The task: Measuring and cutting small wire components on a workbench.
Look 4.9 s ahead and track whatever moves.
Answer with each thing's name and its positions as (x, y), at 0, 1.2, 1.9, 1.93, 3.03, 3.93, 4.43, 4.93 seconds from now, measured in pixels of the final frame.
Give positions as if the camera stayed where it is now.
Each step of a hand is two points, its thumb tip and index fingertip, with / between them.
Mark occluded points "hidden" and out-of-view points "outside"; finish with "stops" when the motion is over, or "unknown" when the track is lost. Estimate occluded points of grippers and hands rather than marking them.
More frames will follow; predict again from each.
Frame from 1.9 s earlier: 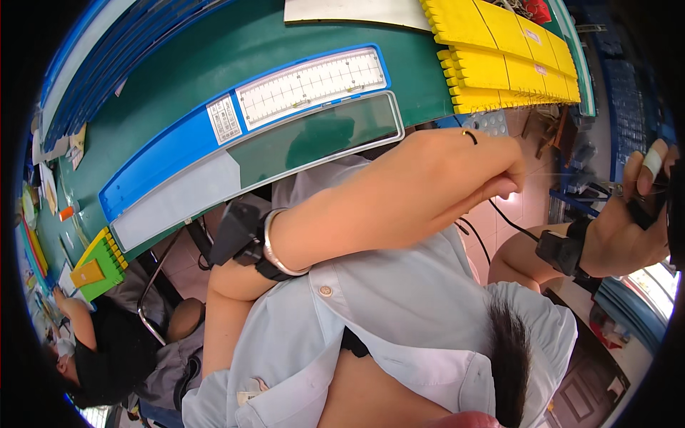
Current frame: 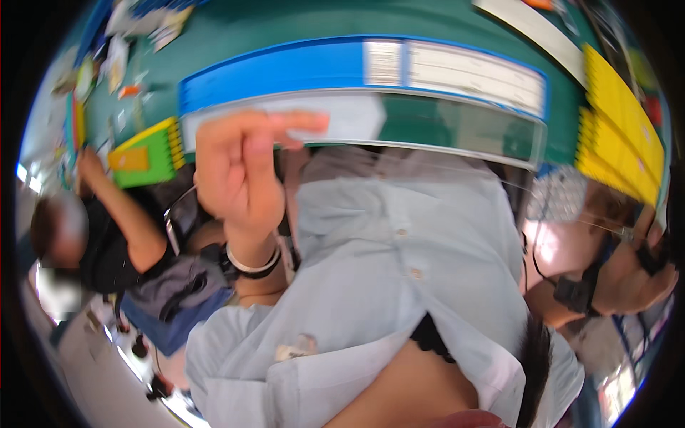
black-handled cutting pliers: (644, 249) (465, 131) (463, 128) (463, 128) (465, 131) hidden hidden (550, 82)
clear fishing line with gold hooks: (492, 173) (269, 109) (271, 108) (271, 108) (272, 106) hidden hidden (475, 68)
left hand: (261, 128)/(266, 118) (184, 112)/(178, 106) (185, 112)/(170, 116) (185, 112)/(170, 117) (189, 110)/(177, 108) (390, 54)/(377, 25) (419, 56)/(413, 31) (451, 73)/(436, 39)

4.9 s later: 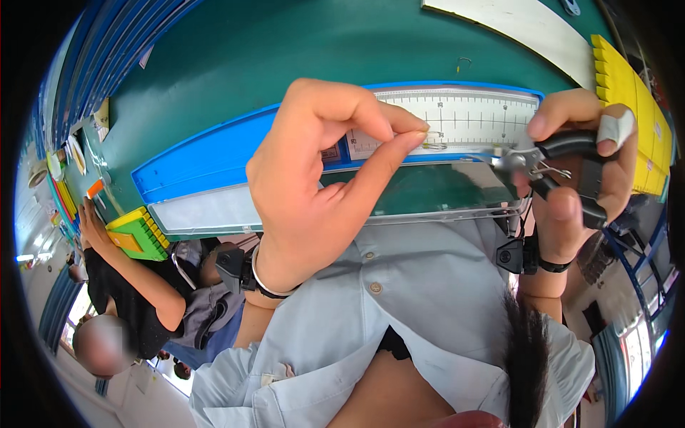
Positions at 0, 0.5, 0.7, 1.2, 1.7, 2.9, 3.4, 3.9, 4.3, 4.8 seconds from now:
black-handled cutting pliers: (548, 167) (527, 155) (525, 153) (519, 154) (523, 155) (524, 157) (515, 155) (549, 155) (561, 158) (554, 159)
clear fishing line with gold hooks: (437, 139) (437, 139) (438, 139) (429, 144) (447, 144) (440, 143) (434, 143) (466, 147) (492, 151) (487, 150)
left hand: (406, 137)/(372, 119) (412, 137)/(376, 124) (413, 138)/(379, 129) (403, 151)/(404, 122) (414, 225)/(413, 147) (407, 199)/(409, 144) (396, 190)/(407, 148) (438, 137)/(451, 92) (451, 146)/(467, 115) (443, 141)/(458, 120)
right hand: (575, 200)/(593, 136) (547, 171)/(578, 128) (534, 171)/(578, 135) (532, 154)/(570, 141) (536, 133)/(567, 149) (534, 133)/(566, 145) (529, 133)/(564, 145) (573, 139)/(591, 140) (590, 145)/(600, 142) (589, 146)/(593, 146)

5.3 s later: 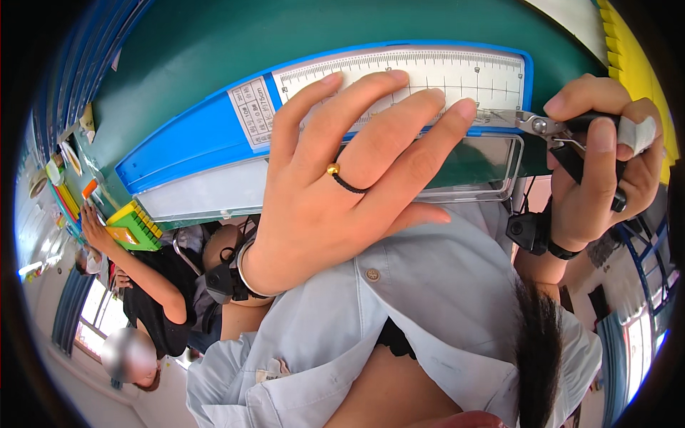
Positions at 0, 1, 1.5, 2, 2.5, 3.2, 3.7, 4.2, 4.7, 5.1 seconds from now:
black-handled cutting pliers: (563, 135) (557, 134) (567, 147) (575, 108) hidden hidden hidden hidden (597, 86) (606, 84)
left hand: (434, 217)/(448, 120) (424, 201)/(436, 122) (429, 216)/(443, 156) (157, 191)/(129, 187) (164, 176)/(138, 177) (159, 156)/(142, 168) (161, 159)/(135, 167) (162, 169)/(138, 173) (170, 178)/(136, 172) (168, 182)/(132, 174)
right hand: (601, 116)/(610, 132) (587, 107)/(609, 135) (599, 123)/(606, 125) (601, 100)/(602, 92) (614, 104)/(604, 91) (558, 9)/(562, 7) (557, 12)/(552, 2) (559, 3)/outside (608, 86)/(608, 71) (626, 81)/(617, 64)

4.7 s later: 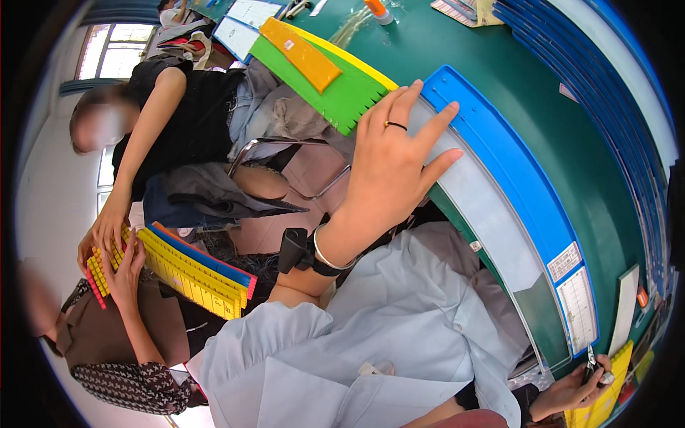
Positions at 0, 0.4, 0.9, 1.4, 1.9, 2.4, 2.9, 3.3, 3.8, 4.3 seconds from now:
left hand: (454, 155)/(452, 109) (451, 154)/(450, 105) (433, 101)/(436, 93) (446, 102)/(451, 97) (433, 97)/(443, 89) (426, 97)/(428, 88) (429, 105)/(432, 99) (436, 109)/(437, 101) (417, 95)/(423, 85) (430, 100)/(432, 93)

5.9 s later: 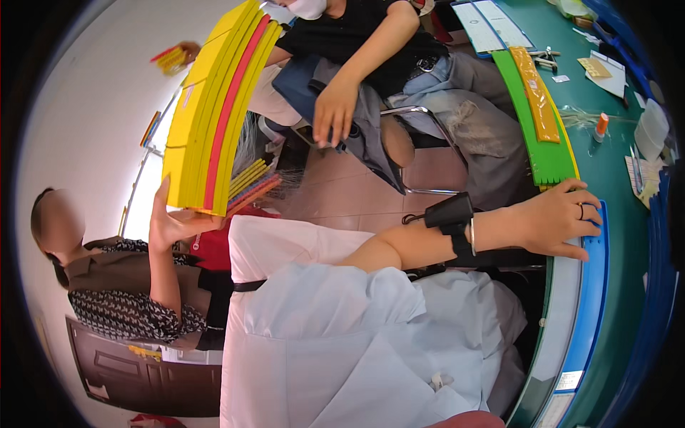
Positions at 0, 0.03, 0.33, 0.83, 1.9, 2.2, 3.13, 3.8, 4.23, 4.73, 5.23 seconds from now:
clear fishing line with gold hooks: hidden hidden hidden hidden hidden hidden hidden hidden hidden outside (585, 354)
left hand: (583, 262)/(592, 235) (583, 264)/(594, 237) (582, 252)/(589, 236) (584, 248)/(591, 232) (592, 249)/(598, 234) (576, 233)/(589, 223) (527, 358)/(538, 361) (529, 384)/(540, 387) unknown

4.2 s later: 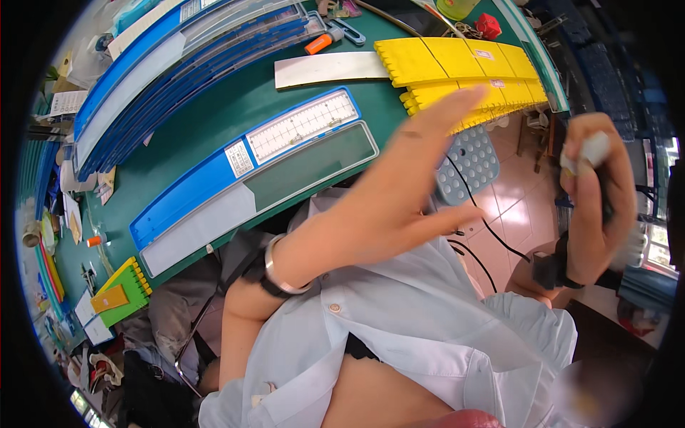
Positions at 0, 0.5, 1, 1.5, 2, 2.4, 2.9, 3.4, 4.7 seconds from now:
black-handled cutting pliers: (578, 182) (475, 142) (377, 122) (301, 163) (294, 163) (297, 162) (300, 162) hidden (336, 156)
clear fishing line with gold hooks: hidden (421, 214) (202, 199) (190, 218) (191, 219) (190, 219) (189, 219) (217, 222) (207, 197)
left hand: (477, 216)/(485, 103) (299, 228)/(307, 233) (143, 241)/(139, 237) (137, 247)/(135, 249) (143, 248)/(136, 248) (140, 248)/(129, 256) (137, 248)/(129, 259) (142, 250)/(135, 262) (147, 233)/(142, 232)

